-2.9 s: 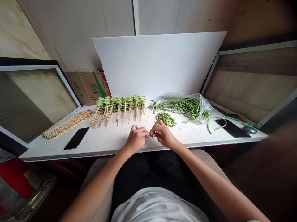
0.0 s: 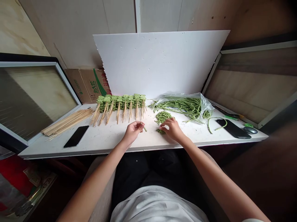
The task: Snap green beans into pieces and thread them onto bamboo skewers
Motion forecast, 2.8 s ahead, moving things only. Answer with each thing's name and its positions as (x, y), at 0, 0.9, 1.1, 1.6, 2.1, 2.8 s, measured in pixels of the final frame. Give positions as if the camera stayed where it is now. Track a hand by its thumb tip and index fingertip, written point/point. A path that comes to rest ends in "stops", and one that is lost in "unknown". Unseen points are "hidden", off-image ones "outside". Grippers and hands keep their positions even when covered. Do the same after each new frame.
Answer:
bamboo skewer: (140, 126) (147, 128) (146, 129) (147, 132) stops
left hand: (146, 124)/(144, 125) (152, 129)/(151, 129) (152, 129)/(151, 128) (152, 132)/(153, 135) (152, 130)/(151, 132) (156, 133)/(153, 132)
right hand: (159, 127)/(160, 127) (151, 130)/(153, 128) (152, 129)/(153, 128) (152, 131)/(152, 134) (151, 131)/(152, 130) (153, 130)/(153, 128)

